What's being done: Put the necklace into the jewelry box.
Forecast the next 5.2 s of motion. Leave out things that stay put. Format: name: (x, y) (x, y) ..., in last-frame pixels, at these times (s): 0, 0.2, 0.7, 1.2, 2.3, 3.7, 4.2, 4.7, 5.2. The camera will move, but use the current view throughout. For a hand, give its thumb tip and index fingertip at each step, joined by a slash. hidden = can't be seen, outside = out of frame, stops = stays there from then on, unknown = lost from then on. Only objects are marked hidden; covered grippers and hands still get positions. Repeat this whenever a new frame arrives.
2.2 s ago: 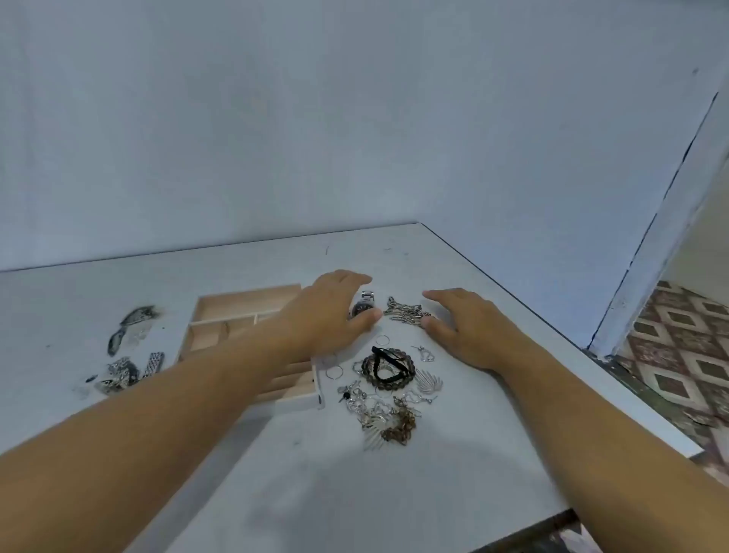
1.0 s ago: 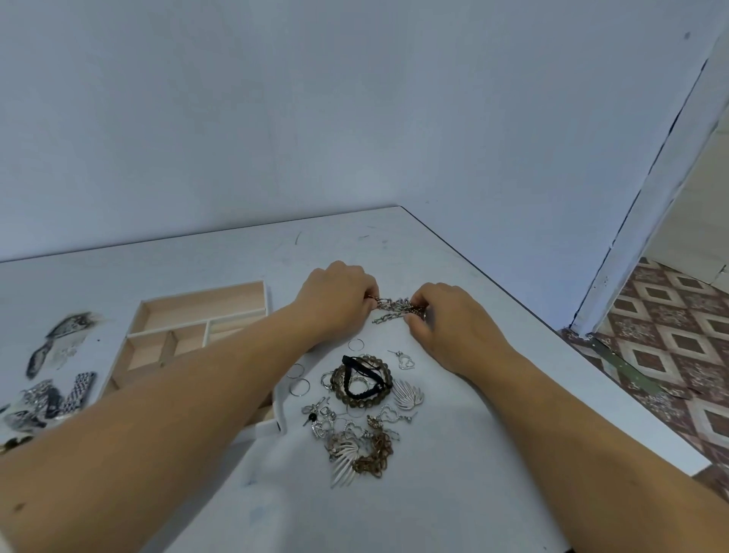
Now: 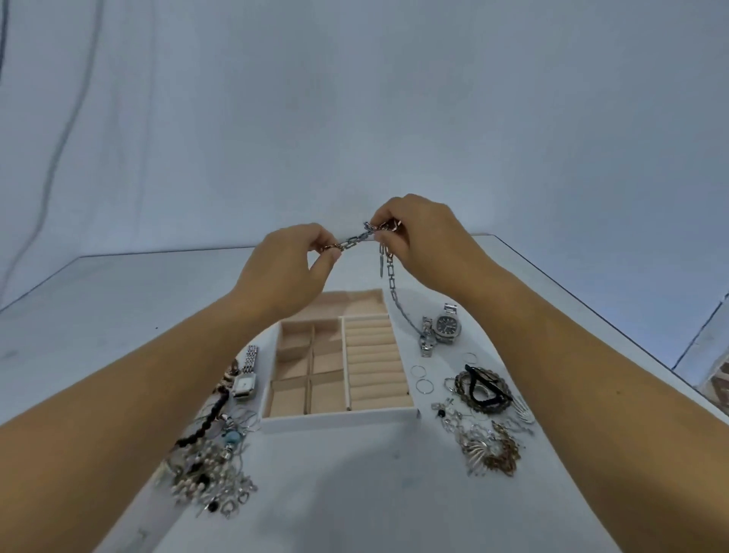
silver chain-link necklace: (374, 239) (340, 245) (318, 287) (342, 313) (346, 298) (348, 310) (351, 308) (347, 285) (337, 285)
left hand: (336, 247)/(339, 248) (304, 259)/(305, 260) (282, 268)/(283, 277) (310, 286)/(312, 285) (319, 266)/(318, 269) (303, 324)/(299, 309) (395, 332)/(378, 314) (341, 304)/(332, 304) (311, 290)/(308, 290)
right hand: (379, 229)/(372, 221) (355, 236)/(339, 223) (359, 297)/(351, 284) (377, 305)/(366, 297) (374, 282)/(368, 284) (366, 294)/(363, 297) (345, 281)/(341, 278) (366, 280)/(365, 282) (364, 279)/(363, 279)

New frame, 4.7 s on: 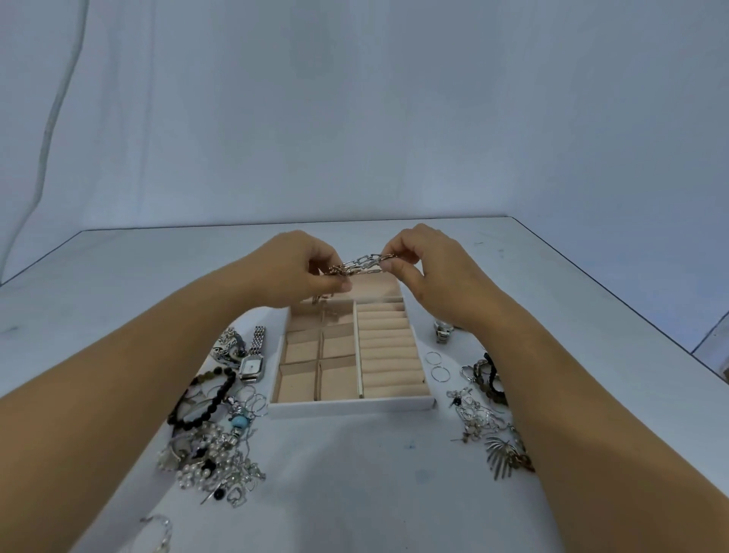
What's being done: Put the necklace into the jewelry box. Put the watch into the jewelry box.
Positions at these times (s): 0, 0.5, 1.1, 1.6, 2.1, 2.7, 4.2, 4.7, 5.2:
silver chain-link necklace: (361, 265) (345, 262) (342, 238) (346, 268) (353, 281) (357, 292) (351, 293) stops
small slim silver watch: (442, 332) (442, 332) (442, 332) (442, 332) (442, 332) (442, 332) (440, 324) (431, 286) (390, 284)
left hand: (353, 286)/(344, 285) (322, 270)/(319, 270) (318, 251)/(316, 248) (325, 292)/(323, 288) (316, 287)/(316, 279) (331, 324)/(322, 287) (454, 303)/(445, 297) (437, 259)/(434, 248) (395, 261)/(389, 246)
right hand: (382, 260)/(380, 262) (378, 259)/(377, 259) (375, 225)/(376, 227) (370, 246)/(368, 248) (368, 268)/(368, 266) (405, 293)/(367, 285) (504, 315)/(494, 298) (477, 287)/(470, 283) (447, 297)/(461, 283)

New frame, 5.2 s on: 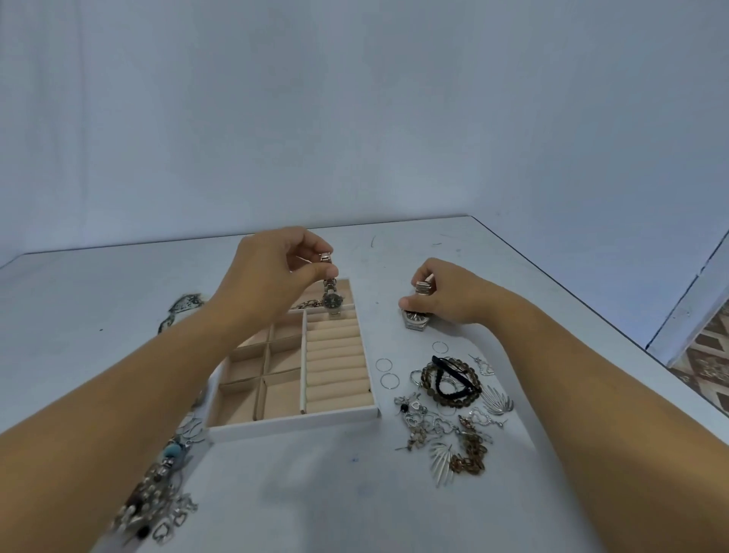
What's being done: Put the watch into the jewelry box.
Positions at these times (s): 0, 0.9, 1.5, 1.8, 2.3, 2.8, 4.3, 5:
small slim silver watch: (331, 293) (244, 290) (253, 299) (255, 301) (248, 298) stops
large silver watch with dark round dial: (418, 312) (296, 286) (295, 288) (292, 291) (286, 294) (261, 295) (197, 318) (197, 318)
left hand: (337, 270)/(329, 254) (244, 259)/(245, 247) (250, 277)/(253, 269) (253, 282)/(256, 275) (228, 297)/(229, 279) (218, 353)/(221, 325) (191, 344)/(210, 338) (195, 329)/(192, 326)
right hand: (398, 301)/(413, 286) (286, 257)/(285, 252) (289, 257)/(290, 255) (288, 261)/(289, 258) (287, 261)/(288, 259) (269, 258)/(271, 258) (241, 357)/(255, 321) (244, 360)/(254, 323)

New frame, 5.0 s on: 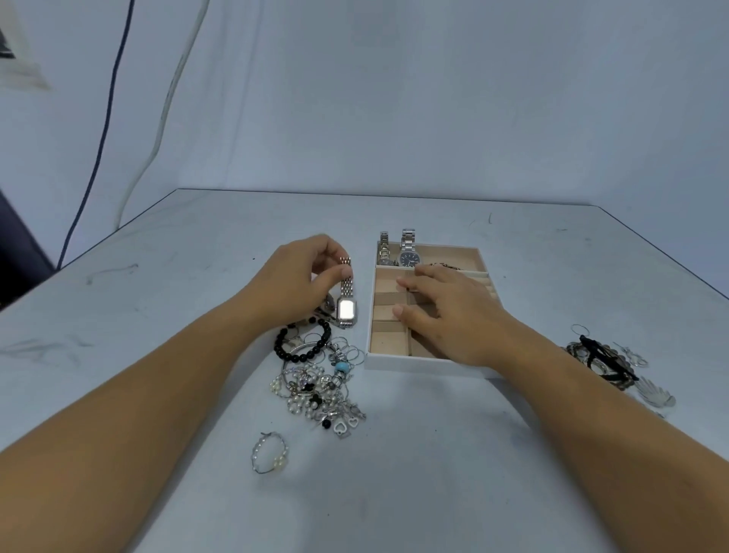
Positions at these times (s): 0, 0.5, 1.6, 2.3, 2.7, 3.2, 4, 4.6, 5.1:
silver watch with rectangular face: (346, 306) (276, 292) (266, 314) (275, 312) (278, 323) (282, 345) (281, 324) (270, 363) (271, 365)
silver bangle with turquoise bead: (334, 366) (334, 366) (306, 341) (317, 293) (321, 281) (323, 287) (328, 278) (353, 282) (355, 279)
left hand: (351, 267)/(349, 264) (274, 246)/(274, 240) (278, 266)/(276, 258) (275, 262)/(274, 254) (278, 268)/(281, 257) (295, 292)/(295, 287) (344, 320)/(330, 317) (315, 293)/(315, 295) (312, 290)/(320, 293)
right hand: (395, 302)/(397, 272) (374, 310)/(371, 298) (305, 315)/(313, 315) (330, 270)/(335, 268) (339, 262)/(345, 263) (339, 265)/(345, 266) (344, 257)/(352, 258) (368, 260)/(376, 267) (367, 258)/(375, 263)

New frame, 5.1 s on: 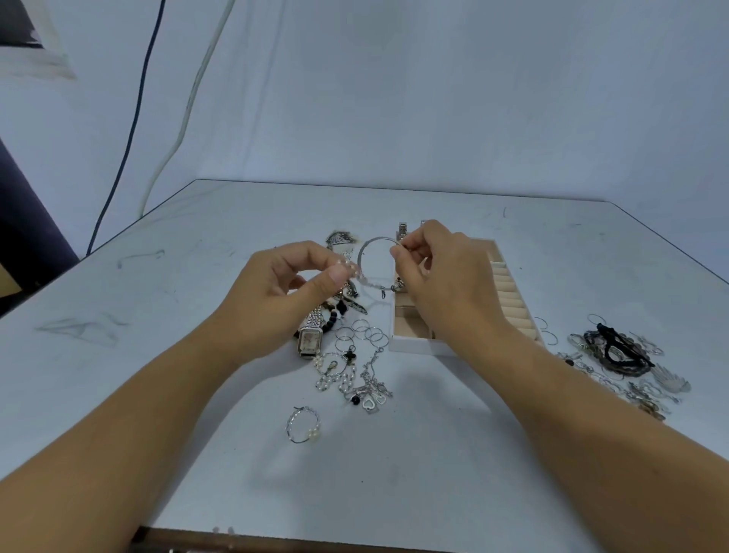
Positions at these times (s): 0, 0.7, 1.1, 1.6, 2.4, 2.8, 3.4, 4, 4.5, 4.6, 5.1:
silver watch with rectangular face: (310, 340) (319, 308) (310, 343) (311, 339) (311, 336) (397, 263) (463, 238) (450, 247) (449, 245) (449, 245) (465, 248)
silver bangle with turquoise bead: (382, 265) (364, 263) (373, 264) (364, 289) (417, 246) (494, 256) (535, 241) stops
left hand: (348, 271)/(352, 275) (373, 303)/(361, 306) (354, 303)/(350, 300) (332, 305)/(330, 292) (331, 292)/(330, 285) (407, 209)/(414, 206) (472, 200)/(478, 199) (459, 219)/(460, 220) (464, 222)/(462, 217) (462, 225)/(461, 221) (474, 204)/(473, 207)
right hand: (394, 244)/(401, 250) (382, 244)/(390, 249) (389, 245)/(394, 248) (372, 268)/(376, 269) (426, 222)/(427, 222) (505, 233)/(504, 233) (556, 223)/(554, 227) stops

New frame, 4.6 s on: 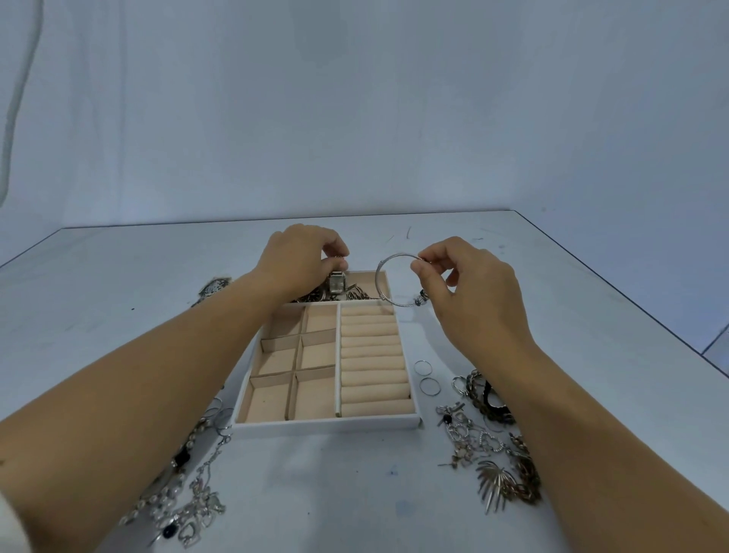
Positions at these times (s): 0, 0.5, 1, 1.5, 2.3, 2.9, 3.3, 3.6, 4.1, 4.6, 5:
silver bangle with turquoise bead: (401, 279) (398, 281) (396, 283) (388, 287) (350, 264) (352, 286) (347, 281) (349, 283) (344, 287) stops
left hand: (346, 259)/(345, 255) (345, 240)/(345, 243) (346, 254)/(344, 257) (322, 266)/(317, 249) (310, 348)/(297, 308) (309, 348)/(296, 313) (309, 347)/(295, 313) (307, 347)/(295, 312) (310, 347)/(295, 312) (310, 348)/(295, 312) (264, 314)/(266, 288)
right hand: (418, 258)/(418, 261) (415, 259)/(416, 262) (412, 261)/(412, 264) (406, 264)/(407, 267) (374, 244)/(378, 250) (370, 271)/(376, 274) (367, 265)/(374, 269) (368, 271)/(372, 266) (348, 271)/(345, 265) (349, 268)/(349, 253) (301, 344)/(306, 308)

